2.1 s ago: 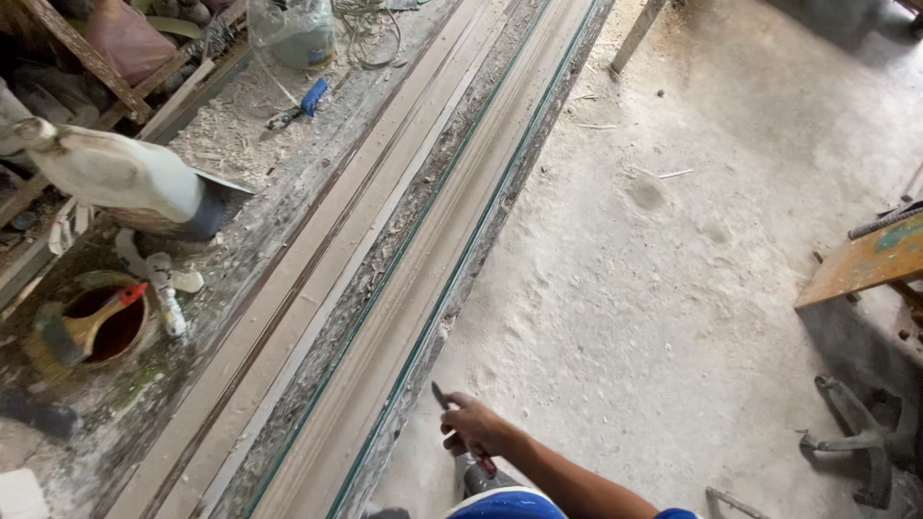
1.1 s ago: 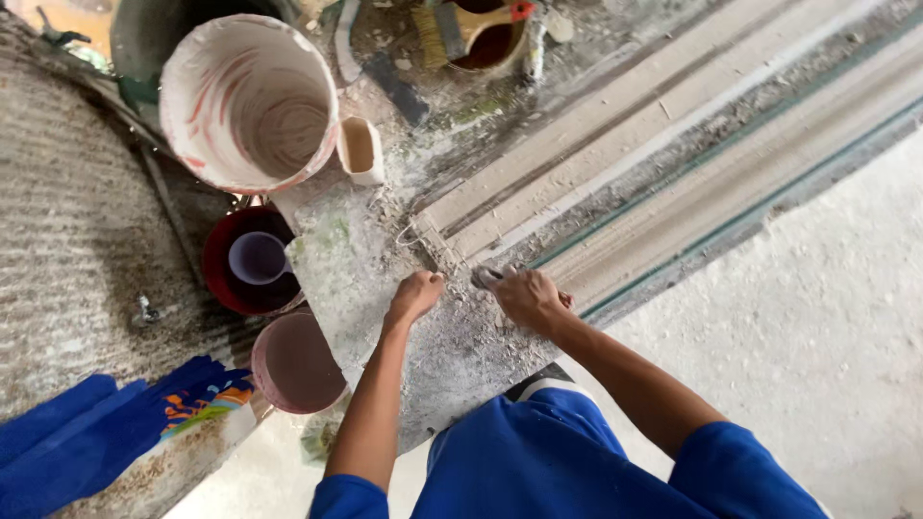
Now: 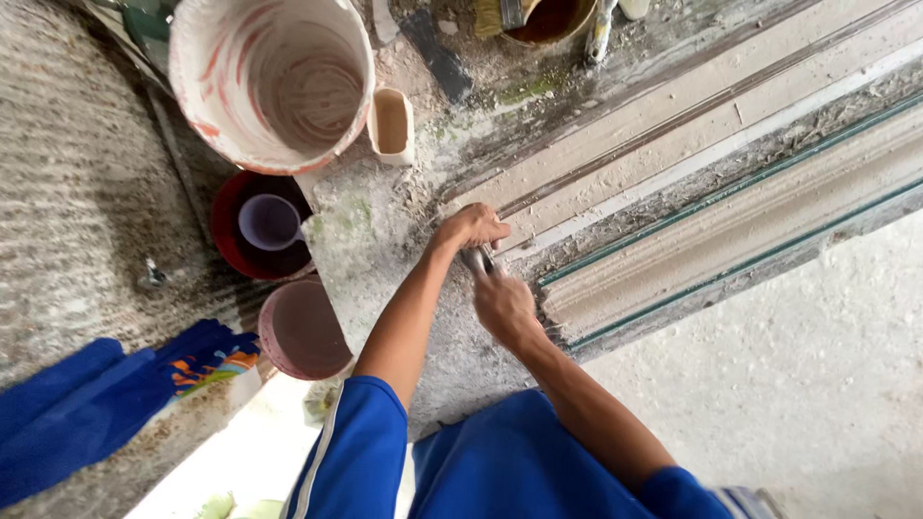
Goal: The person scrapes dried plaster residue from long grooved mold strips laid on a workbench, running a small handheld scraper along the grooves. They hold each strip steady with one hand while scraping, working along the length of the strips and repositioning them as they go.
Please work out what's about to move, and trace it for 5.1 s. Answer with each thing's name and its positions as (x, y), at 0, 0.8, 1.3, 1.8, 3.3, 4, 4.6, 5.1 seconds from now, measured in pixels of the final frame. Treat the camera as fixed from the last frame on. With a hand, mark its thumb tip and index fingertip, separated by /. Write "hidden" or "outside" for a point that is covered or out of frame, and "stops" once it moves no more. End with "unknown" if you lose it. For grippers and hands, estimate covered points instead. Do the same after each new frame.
small metal scraper with red handle: (486, 271) (501, 248) (489, 240) (482, 263) (489, 243) (493, 251) (479, 256) (541, 291)
left hand: (512, 233)/(500, 244) (502, 274)/(495, 279) (452, 217)/(447, 222) (489, 187)/(483, 197) (460, 188)/(458, 195) (472, 199)/(461, 208) (488, 188)/(471, 192) (479, 257)/(457, 265)
right hand: (493, 290)/(485, 261) (498, 254)/(488, 236) (487, 256)/(486, 232) (473, 265)/(473, 239) (479, 247)/(467, 226) (483, 255)/(482, 232) (472, 259)/(467, 232) (526, 305)/(523, 285)

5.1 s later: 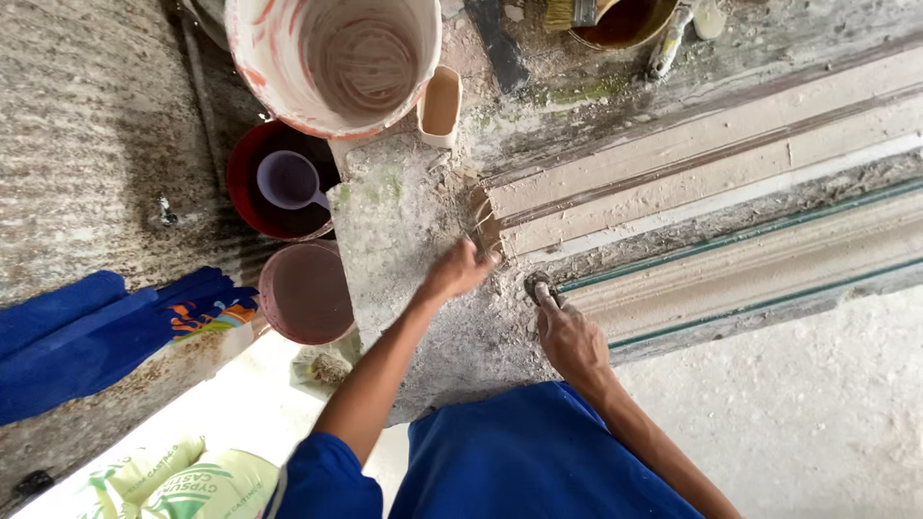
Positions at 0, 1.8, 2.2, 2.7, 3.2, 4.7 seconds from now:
small metal scraper with red handle: (552, 301) (491, 221) (497, 302) (497, 258) (509, 317) (551, 230)
left hand: (495, 256)/(471, 260) (451, 263)/(423, 232) (448, 265)/(425, 228) (446, 265)/(425, 226) (453, 273)/(432, 237) (481, 205)/(480, 221)
right hand: (536, 313)/(535, 292) (478, 211)/(463, 186) (487, 281)/(481, 249) (481, 236)/(493, 212) (496, 313)/(502, 280) (551, 244)/(517, 233)

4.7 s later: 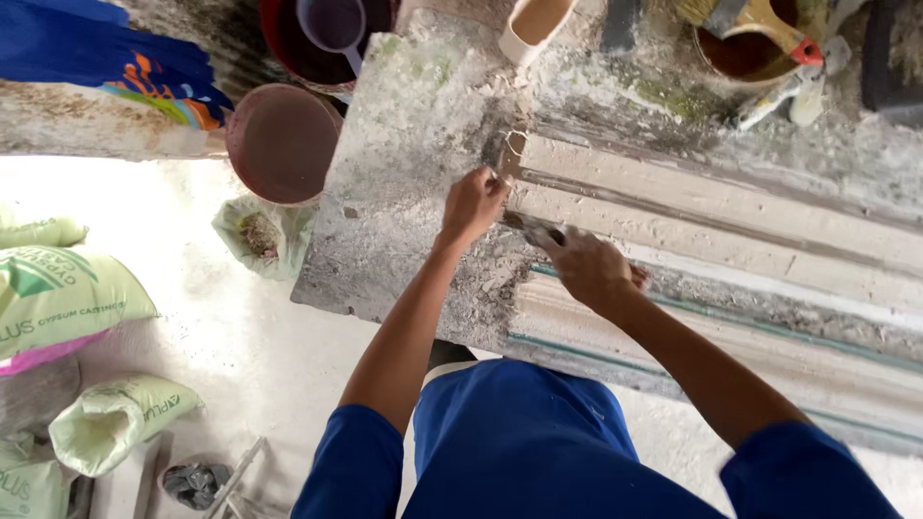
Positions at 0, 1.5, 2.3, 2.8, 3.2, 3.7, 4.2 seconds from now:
small metal scraper with red handle: (557, 239) (441, 268) (480, 363) (485, 362) (494, 363) (513, 350) (512, 338)
left hand: (507, 179)/(496, 194) (384, 246)/(373, 247) (491, 305)/(490, 305) (513, 325)/(509, 327) (523, 332)/(521, 332) (531, 330)/(545, 329) (540, 328)/(576, 329)
right hand: (549, 251)/(525, 224) (472, 251)/(468, 249) (474, 366)/(480, 362) (480, 360)/(480, 361) (487, 358)/(490, 362) (499, 353)/(505, 358) (500, 336)/(506, 336)

